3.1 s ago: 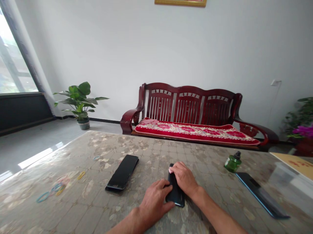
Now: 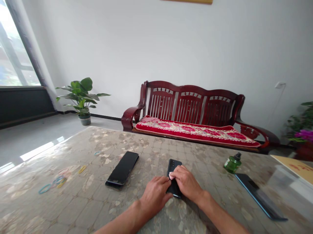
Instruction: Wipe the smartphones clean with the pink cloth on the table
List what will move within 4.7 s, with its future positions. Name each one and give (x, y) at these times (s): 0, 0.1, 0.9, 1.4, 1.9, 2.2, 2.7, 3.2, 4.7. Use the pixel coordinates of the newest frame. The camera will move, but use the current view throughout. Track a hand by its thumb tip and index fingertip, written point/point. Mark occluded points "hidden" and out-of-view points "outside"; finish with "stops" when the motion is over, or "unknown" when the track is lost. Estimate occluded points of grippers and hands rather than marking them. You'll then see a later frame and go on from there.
dark blue smartphone: (174, 180) (174, 181) (174, 179) (174, 178) (173, 174) (175, 174) (173, 173) (171, 177) (170, 177)
small pink cloth: (171, 175) (170, 170) (172, 166) (171, 178) (168, 187) (166, 191) (181, 172) (181, 172) (176, 173)
left hand: (172, 195)/(172, 189) (172, 195)/(172, 191) (172, 196)/(169, 193) (168, 185)/(169, 187) (169, 174)/(183, 169) (168, 176)/(184, 172) (164, 180)/(166, 165) (161, 187)/(163, 172) (164, 186)/(163, 173)
right hand: (174, 174)/(170, 180) (173, 169)/(169, 173) (175, 168)/(170, 171) (176, 177)/(170, 181) (173, 188)/(168, 192) (172, 194)/(167, 197) (186, 174)/(179, 175) (185, 174)/(180, 175) (181, 173)/(175, 175)

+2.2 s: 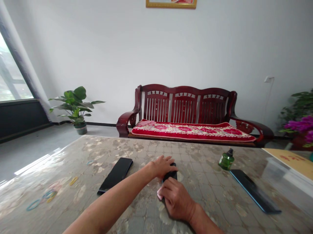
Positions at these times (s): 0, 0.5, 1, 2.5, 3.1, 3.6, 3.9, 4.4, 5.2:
dark blue smartphone: (170, 176) (168, 176) (166, 179) (165, 179) (167, 178) (167, 177) (163, 177) (162, 178) (168, 172)
small pink cloth: (160, 194) (175, 173) (176, 173) (171, 175) (169, 183) (180, 174) (169, 174) (165, 172) (180, 161)
left hand: (163, 179)/(179, 173) (159, 183)/(160, 167) (156, 191)/(158, 175) (158, 189)/(158, 176) (158, 188)/(158, 176) (159, 188)/(158, 176) (160, 188)/(158, 177) (160, 188)/(158, 177) (160, 175)/(156, 177)
right hand: (166, 197)/(161, 200) (180, 175)/(173, 176) (179, 175)/(174, 176) (175, 174)/(170, 177) (175, 184)/(168, 185) (184, 177)/(178, 178) (173, 175)/(168, 177) (169, 172)/(165, 174) (183, 161)/(181, 159)

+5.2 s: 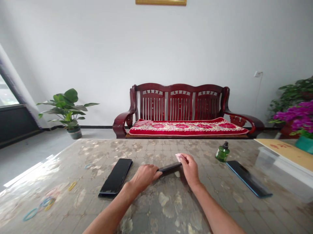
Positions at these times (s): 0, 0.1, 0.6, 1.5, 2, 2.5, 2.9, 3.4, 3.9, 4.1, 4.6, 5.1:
dark blue smartphone: (167, 169) (167, 167) (165, 161) (166, 170) (166, 167) (164, 168) (163, 169) (167, 166) (168, 166) (167, 163) (168, 161) (167, 159)
small pink cloth: (179, 157) (180, 155) (183, 157) (172, 164) (176, 155) (169, 161) (164, 163) (178, 155) (180, 157) (180, 157) (177, 154) (180, 154)
left hand: (160, 172)/(156, 175) (159, 170)/(156, 173) (155, 161)/(154, 166) (159, 177)/(159, 180) (155, 169)/(157, 168) (155, 170)/(157, 169) (155, 170)/(156, 169) (160, 167)/(160, 167) (171, 163)/(171, 164) (169, 162)/(168, 164) (165, 161)/(167, 160) (163, 158)/(164, 155)
right hand: (181, 157)/(179, 155) (183, 155)/(181, 154) (184, 155)/(182, 154) (174, 162)/(171, 162) (180, 156)/(176, 155) (172, 162)/(167, 162) (169, 163)/(165, 164) (181, 157)/(176, 156) (182, 158)/(180, 156) (182, 158)/(179, 157) (181, 156)/(177, 154) (181, 153)/(179, 152)

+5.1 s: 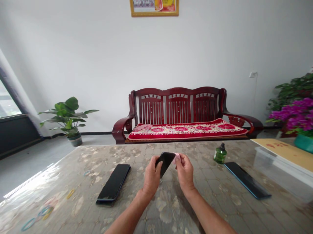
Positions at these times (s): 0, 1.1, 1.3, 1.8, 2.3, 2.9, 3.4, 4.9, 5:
dark blue smartphone: (164, 163) (163, 165) (161, 167) (160, 170) (159, 171) (166, 183) (166, 187) stops
small pink cloth: (177, 157) (171, 162) (168, 163) (174, 163) (174, 167) (173, 164) (165, 163) (162, 165) (162, 167)
left hand: (160, 162)/(161, 159) (159, 164)/(158, 164) (155, 167)/(155, 167) (152, 172)/(151, 173) (150, 175)/(150, 172) (159, 201)/(162, 178) (162, 209)/(163, 184) (164, 204)/(165, 191) (164, 204)/(165, 193)
right hand: (178, 156)/(176, 156) (174, 162)/(170, 162) (171, 164)/(167, 163) (175, 163)/(173, 163) (175, 164)/(173, 164) (174, 163)/(173, 162) (165, 162)/(163, 161) (165, 166)/(161, 169) (165, 169)/(161, 171)

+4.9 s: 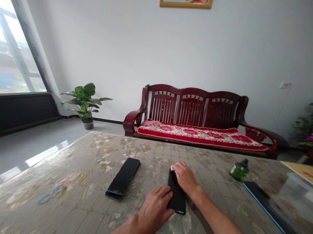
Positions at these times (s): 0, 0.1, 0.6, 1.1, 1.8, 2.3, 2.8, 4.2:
small pink cloth: (173, 168) (173, 170) (173, 170) (174, 179) (178, 169) (179, 180) (175, 178) (177, 169)
right hand: (176, 170)/(172, 173) (176, 173)/(171, 175) (177, 174)/(172, 175) (179, 181)/(173, 183) (181, 171)/(176, 174) (183, 181)/(177, 183) (178, 179)/(174, 182) (181, 170)/(176, 173)

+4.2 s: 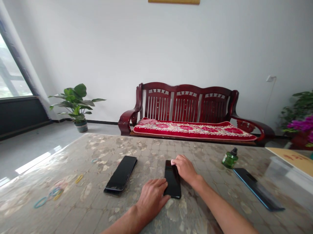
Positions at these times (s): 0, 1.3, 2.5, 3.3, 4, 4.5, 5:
dark blue smartphone: (172, 179) (171, 177) (172, 177) (170, 179) (171, 174) (170, 176) (171, 173)
small pink cloth: (173, 162) (168, 160) (172, 163) (164, 168) (169, 180) (168, 184) (176, 175)
left hand: (167, 197)/(169, 186) (164, 193)/(168, 186) (165, 194)/(169, 186) (166, 194)/(167, 191) (164, 189)/(169, 187) (167, 173)/(180, 169) (160, 178)/(168, 164)
right hand: (176, 163)/(172, 166) (171, 162)/(167, 165) (175, 164)/(171, 167) (167, 168)/(164, 172) (173, 181)/(168, 185) (173, 186)/(169, 189) (181, 178)/(176, 180)

